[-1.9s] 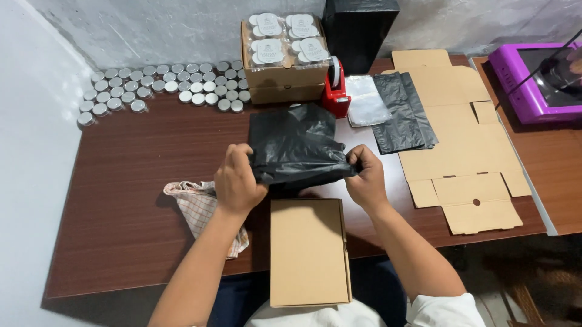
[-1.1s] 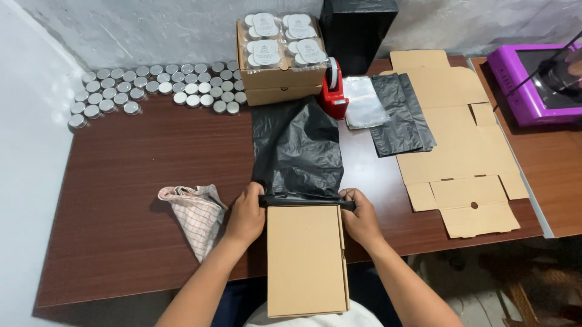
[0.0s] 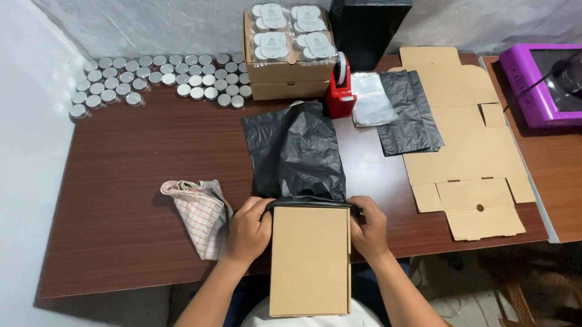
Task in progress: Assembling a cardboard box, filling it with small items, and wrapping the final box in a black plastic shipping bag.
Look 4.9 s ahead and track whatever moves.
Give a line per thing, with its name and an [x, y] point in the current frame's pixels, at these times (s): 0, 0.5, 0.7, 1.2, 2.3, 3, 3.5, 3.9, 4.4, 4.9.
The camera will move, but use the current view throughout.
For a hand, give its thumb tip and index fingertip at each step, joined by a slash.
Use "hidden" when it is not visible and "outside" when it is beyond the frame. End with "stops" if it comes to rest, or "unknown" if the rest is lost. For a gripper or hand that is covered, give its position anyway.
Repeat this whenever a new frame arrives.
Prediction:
black plastic shipping bag: [297, 154] [298, 159] [298, 161] [307, 183] [305, 203] [306, 199] [303, 192] [305, 195] [306, 199] [303, 195]
left hand: [264, 210]/[278, 202] [267, 211]/[277, 199] [256, 216]/[269, 205] [262, 252]/[265, 252] [273, 262]/[267, 246] [278, 245]/[272, 237] [279, 237]/[272, 251] [288, 247]/[271, 252] [250, 269]/[266, 256] [284, 224]/[270, 210]
right hand: [346, 210]/[346, 201] [359, 207]/[345, 203] [353, 221]/[351, 211] [356, 255]/[358, 260] [339, 272]/[347, 239] [345, 236]/[347, 219] [341, 233]/[343, 233] [344, 232]/[352, 237] [371, 254]/[357, 246] [333, 221]/[341, 194]

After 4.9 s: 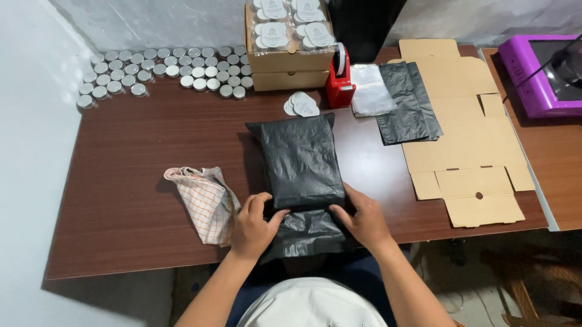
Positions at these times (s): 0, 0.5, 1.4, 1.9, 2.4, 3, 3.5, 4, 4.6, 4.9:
black plastic shipping bag: [302, 182] [304, 178] [302, 183] [301, 182] [301, 190] [299, 194] [299, 196] [304, 186] [307, 134] [310, 135]
left hand: [282, 210]/[269, 196] [274, 211]/[265, 202] [259, 254]/[251, 261] [258, 254]/[267, 248] [258, 254]/[271, 247] [258, 256]/[265, 253] [260, 268]/[261, 267] [238, 200]/[251, 190] [234, 76]/[237, 68] [262, 177]/[238, 98]
right hand: [330, 207]/[339, 180] [341, 205]/[346, 193] [353, 245]/[352, 246] [340, 250]/[338, 235] [348, 248]/[339, 239] [342, 253]/[336, 252] [344, 255]/[340, 250] [381, 179]/[371, 177] [391, 74]/[388, 65] [356, 163]/[364, 103]

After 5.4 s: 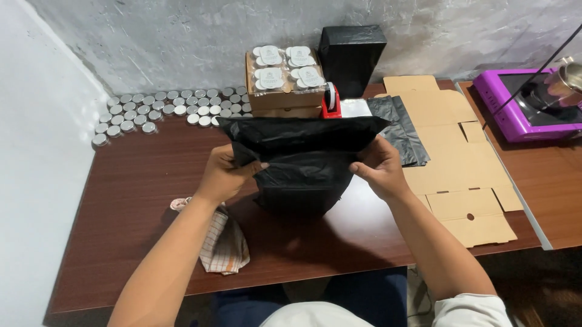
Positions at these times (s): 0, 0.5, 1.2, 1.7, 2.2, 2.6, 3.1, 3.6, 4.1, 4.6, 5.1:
black plastic shipping bag: [303, 163] [304, 170] [305, 186] [297, 184] [298, 178] [298, 178] [309, 174] stops
strip of clear tape: hidden hidden hidden hidden hidden hidden hidden hidden hidden [337, 132] [332, 209]
left hand: [264, 159]/[268, 156] [274, 173]/[273, 158] [229, 183]/[226, 167] [256, 208]/[235, 183] [262, 196]/[247, 189] [284, 207]/[260, 171] [288, 196]/[301, 154] [289, 196]/[300, 157] [288, 196]/[300, 156] [292, 196]/[300, 157] [286, 197]/[301, 154]
right hand: [345, 161]/[353, 142] [345, 165]/[351, 153] [383, 178]/[379, 163] [357, 206]/[369, 175] [352, 189]/[356, 175] [350, 192]/[353, 176] [343, 194]/[345, 174] [340, 110]/[343, 115] [338, 114]/[338, 116] [337, 136]/[339, 137] [334, 212]/[330, 211]

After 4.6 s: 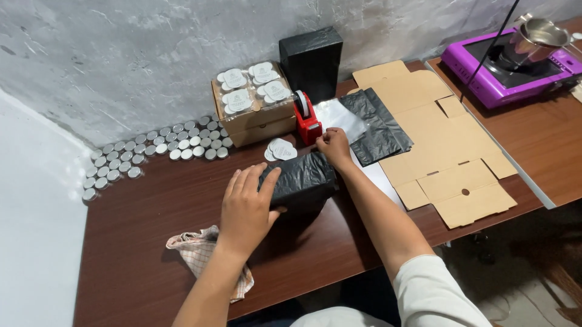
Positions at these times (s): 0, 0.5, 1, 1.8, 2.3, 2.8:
black plastic shipping bag: [294, 184] [293, 185] [292, 183] [291, 186] [292, 209] [295, 214]
strip of clear tape: [318, 134] [320, 215] [294, 208] [298, 218] hidden hidden
left hand: [279, 211]/[277, 171] [274, 212]/[277, 168] [273, 209]/[276, 167] [270, 209]/[275, 167] [253, 211]/[274, 201] [282, 247]/[250, 222]
right hand: [318, 139]/[322, 139] [323, 217]/[319, 217] [295, 210]/[294, 216] [296, 224]/[305, 225] [327, 218]/[318, 192] [318, 256]/[302, 227]

